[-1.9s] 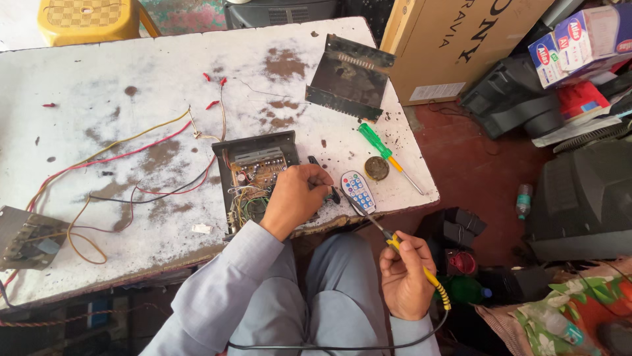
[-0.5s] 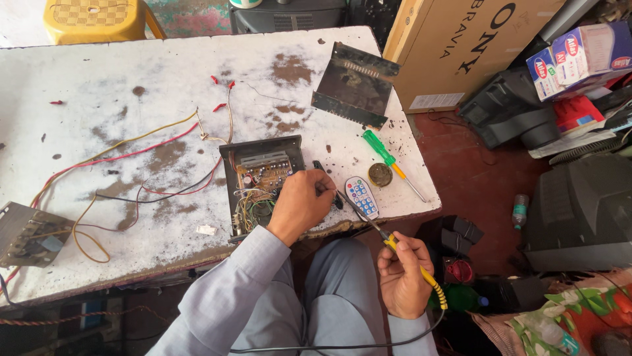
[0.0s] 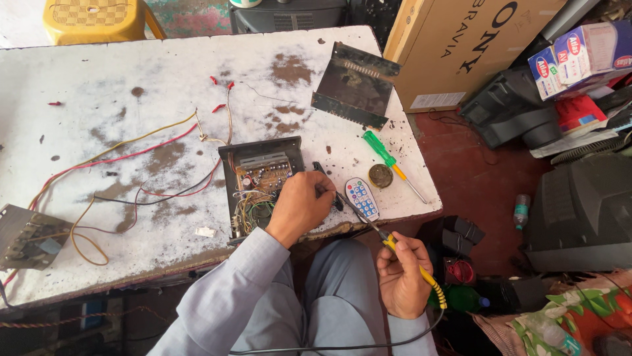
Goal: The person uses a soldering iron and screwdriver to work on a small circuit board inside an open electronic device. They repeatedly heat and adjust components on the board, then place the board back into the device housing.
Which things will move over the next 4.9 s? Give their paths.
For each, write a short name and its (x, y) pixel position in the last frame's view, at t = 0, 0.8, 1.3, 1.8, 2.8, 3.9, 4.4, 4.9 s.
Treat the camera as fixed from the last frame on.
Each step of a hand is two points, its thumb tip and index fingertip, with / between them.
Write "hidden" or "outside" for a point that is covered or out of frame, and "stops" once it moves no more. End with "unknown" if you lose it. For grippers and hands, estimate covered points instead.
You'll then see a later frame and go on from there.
yellow soldering iron: (392, 244) (393, 244) (392, 244) (392, 243) (355, 186) (398, 208) (428, 247) (428, 201)
right hand: (403, 244)/(398, 239) (404, 243)/(398, 237) (404, 243)/(397, 237) (404, 242)/(397, 238) (340, 200)/(342, 184) (384, 216)/(383, 205) (446, 258)/(433, 237) (410, 204)/(411, 196)

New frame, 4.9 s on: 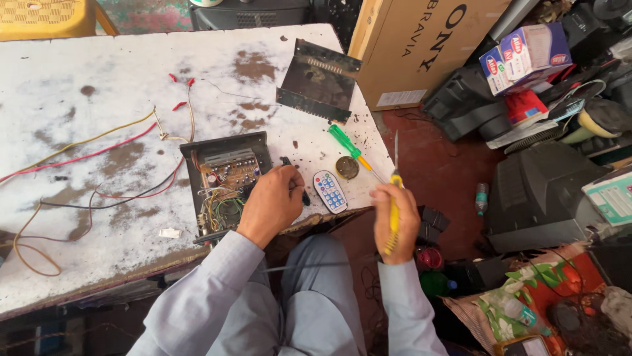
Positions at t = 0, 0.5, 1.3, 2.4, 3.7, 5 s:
yellow soldering iron: (396, 188) (373, 160) (348, 178) (346, 185) (347, 248) (335, 188)
small round flux tin: (347, 167) (346, 167) (318, 196) (316, 199) stops
right hand: (379, 192)/(380, 184) (340, 174)/(357, 155) (318, 210)/(332, 182) (312, 214)/(326, 191) (348, 253)/(349, 237) (312, 211)/(323, 188)

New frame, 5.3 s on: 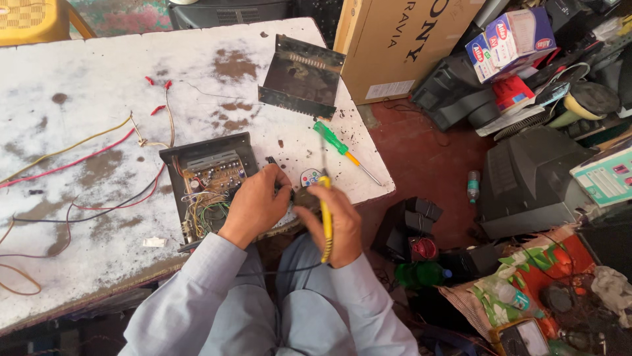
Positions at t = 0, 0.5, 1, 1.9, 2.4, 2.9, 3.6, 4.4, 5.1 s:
yellow soldering iron: (325, 188) (364, 156) (432, 257) (413, 234) (394, 220) (392, 218) (396, 220) (396, 219) (398, 232)
small round flux tin: (305, 198) (337, 166) stops
left hand: (287, 188)/(283, 185) (282, 186)/(280, 183) (286, 184)/(279, 175) (324, 243)/(324, 237) (324, 252)/(322, 247) (319, 255)/(316, 250) (320, 263)/(318, 260) (320, 268)/(317, 264) (322, 284)/(317, 278)
right hand: (298, 210)/(314, 188) (343, 170)/(352, 154) (460, 267)/(434, 249) (421, 232)/(417, 221) (396, 219)/(394, 206) (396, 217)/(393, 206) (402, 217)/(397, 207) (403, 216)/(398, 206) (410, 229)/(398, 222)

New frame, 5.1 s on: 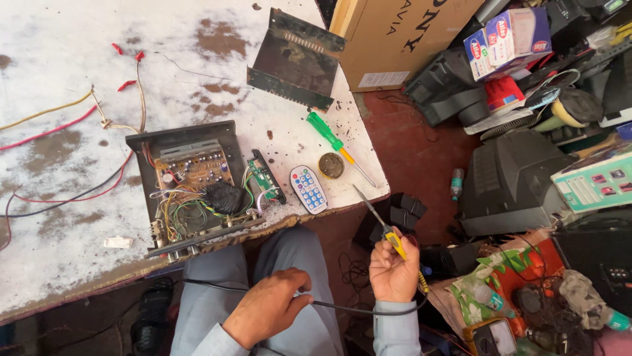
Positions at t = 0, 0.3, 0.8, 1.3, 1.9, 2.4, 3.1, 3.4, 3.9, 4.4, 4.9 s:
yellow soldering iron: (394, 241) (405, 241) (398, 239) (406, 246) (403, 250) (354, 262) (336, 265) stops
small green circuit board with black faceplate: (265, 178) (265, 178) (265, 178) (265, 178) (265, 178) (280, 180) stops
left hand: (310, 299)/(304, 292) (308, 306)/(300, 300) (305, 308)/(298, 303) (307, 312)/(300, 305) (268, 205)/(262, 196) (279, 190)/(279, 191) stops
right hand: (407, 239)/(394, 230) (418, 242)/(409, 231) (406, 239)/(401, 226) (424, 247)/(409, 235) (422, 246)/(400, 236) (355, 268)/(359, 250) (338, 270)/(340, 251) (339, 271)/(339, 252) (337, 269)/(339, 250) stops

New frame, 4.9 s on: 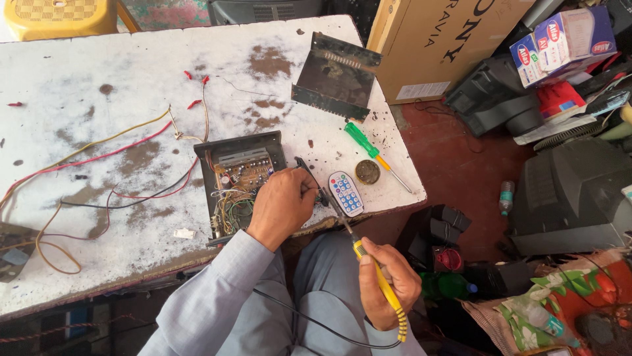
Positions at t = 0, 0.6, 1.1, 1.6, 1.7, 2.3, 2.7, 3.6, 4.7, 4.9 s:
yellow soldering iron: (362, 252) (360, 253) (359, 252) (374, 249) (377, 248) (376, 225) (346, 190) (351, 194) (369, 209) (394, 235)
small green circuit board with black faceplate: (312, 182) (312, 182) (311, 182) (311, 181) (311, 180) (314, 182) (313, 181) (304, 172) stops
right hand: (366, 256)/(368, 239) (364, 258)/(366, 240) (364, 256)/(367, 240) (378, 253)/(380, 235) (381, 252)/(383, 235) (373, 234)/(371, 219) (324, 208)/(330, 193) (322, 199)/(333, 194) (350, 215)/(352, 204) (394, 251)/(400, 228)

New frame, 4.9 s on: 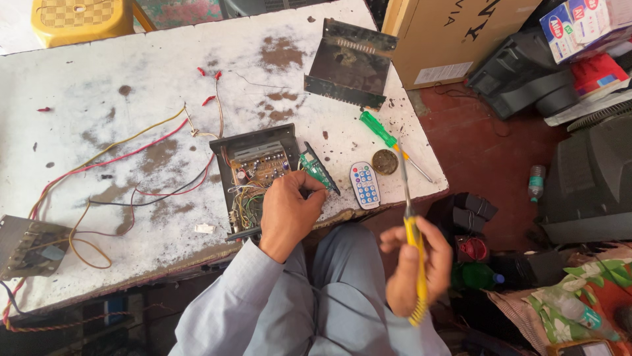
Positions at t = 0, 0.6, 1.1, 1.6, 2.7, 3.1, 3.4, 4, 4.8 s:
yellow soldering iron: (412, 230) (378, 273) (373, 264) (370, 260) (367, 259) (371, 262) (372, 262) (387, 269) (395, 253)
right hand: (411, 247)/(418, 223) (378, 278)/(382, 264) (373, 268)/(374, 255) (369, 265)/(372, 251) (366, 263)/(368, 252) (370, 267)/(372, 254) (371, 267)/(373, 254) (388, 274)/(389, 260) (398, 261)/(400, 245)

